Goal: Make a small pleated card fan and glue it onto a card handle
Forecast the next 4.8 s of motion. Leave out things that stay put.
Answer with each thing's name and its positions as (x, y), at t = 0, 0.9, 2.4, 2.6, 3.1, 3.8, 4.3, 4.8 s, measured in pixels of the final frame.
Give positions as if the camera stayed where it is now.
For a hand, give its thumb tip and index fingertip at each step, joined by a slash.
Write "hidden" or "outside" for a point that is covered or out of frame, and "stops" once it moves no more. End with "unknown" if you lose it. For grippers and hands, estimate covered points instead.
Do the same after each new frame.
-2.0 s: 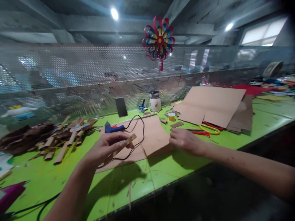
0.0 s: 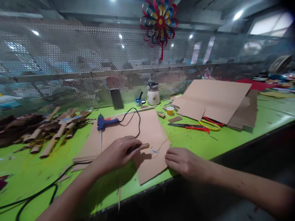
pleated card fan tied with yellow string: (135, 149) (126, 177) (119, 176) (120, 176) (121, 173) (119, 175) (114, 175) (114, 173)
brown card sheet for the handle: (151, 149) (150, 148) (150, 151) (150, 151) (150, 151) (146, 152) (145, 147) (144, 144)
left hand: (141, 148)/(143, 148) (136, 175)/(137, 174) (134, 172)/(136, 172) (134, 172)/(137, 170) (134, 170)/(134, 173) (135, 170)/(137, 171) (130, 173)/(133, 178) (132, 167)/(132, 159)
right hand: (166, 164)/(168, 168) (167, 163)/(164, 172) (169, 142)/(167, 145) (174, 145)/(176, 149) (172, 166)/(169, 165) (157, 175)/(158, 178) (153, 159)/(152, 164) (143, 157)/(146, 155)

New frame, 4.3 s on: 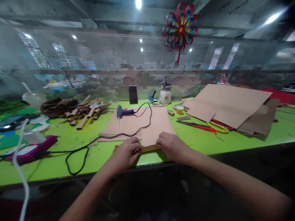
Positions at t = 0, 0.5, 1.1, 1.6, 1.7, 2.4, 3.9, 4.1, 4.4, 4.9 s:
pleated card fan tied with yellow string: (128, 149) (128, 148) (124, 149) (125, 149) (124, 149) (123, 150) (121, 151) stops
left hand: (140, 150)/(142, 155) (142, 147)/(142, 141) (144, 147)/(145, 148) (144, 146)/(144, 149) (144, 146)/(144, 149) (146, 146)/(148, 147) stops
right hand: (160, 145)/(158, 148) (151, 141)/(153, 141) (158, 140)/(157, 142) (158, 148)/(160, 146) (158, 148)/(160, 146) (153, 145)/(152, 140) unknown

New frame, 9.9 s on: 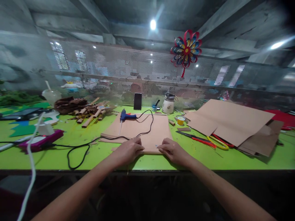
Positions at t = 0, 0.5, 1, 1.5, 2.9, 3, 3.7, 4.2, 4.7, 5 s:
left hand: (143, 150)/(142, 155) (144, 150)/(146, 151) (144, 150)/(146, 153) (145, 149)/(144, 152) (143, 148)/(141, 152) (143, 148)/(141, 152) (142, 148)/(143, 151) (142, 146)/(145, 146) (142, 148)/(142, 151) (143, 146)/(141, 151)
right hand: (160, 149)/(157, 150) (160, 152)/(160, 153) (161, 151)/(160, 151) (164, 151)/(163, 153) (166, 152)/(165, 149) (167, 151)/(167, 152) (166, 150)/(164, 153) (167, 148)/(166, 151) (166, 151)/(167, 154) (166, 149)/(166, 153)

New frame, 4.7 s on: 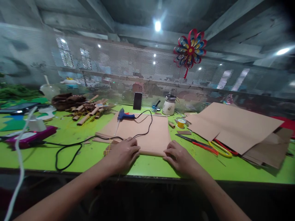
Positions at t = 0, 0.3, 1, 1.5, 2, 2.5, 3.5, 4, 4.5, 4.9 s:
pleated card fan tied with yellow string: (112, 149) (113, 147) (114, 149) (114, 145) (114, 145) (114, 145) (114, 145) (114, 144) stops
left hand: (139, 151)/(138, 154) (140, 149)/(137, 153) (136, 151)/(139, 154) (138, 148)/(137, 154) (139, 148)/(137, 155) (138, 150)/(138, 154) (140, 147)/(141, 149) (142, 146)/(139, 150) (141, 146)/(139, 149) (140, 145)/(141, 147)
right hand: (164, 156)/(165, 158) (164, 153)/(163, 157) (164, 155)/(164, 161) (165, 152)/(165, 156) (163, 154)/(165, 159) (163, 150)/(162, 154) (163, 153)/(164, 156) (163, 150)/(164, 155) (159, 150)/(160, 154) (159, 151)/(159, 150)

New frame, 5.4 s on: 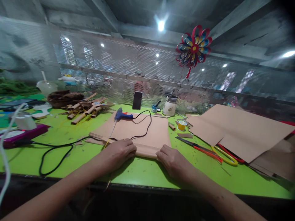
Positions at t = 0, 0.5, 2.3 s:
pleated card fan tied with yellow string: (109, 143) (111, 142) (115, 136)
right hand: (158, 157)/(159, 164) (158, 157)/(157, 160) (159, 154)/(157, 157)

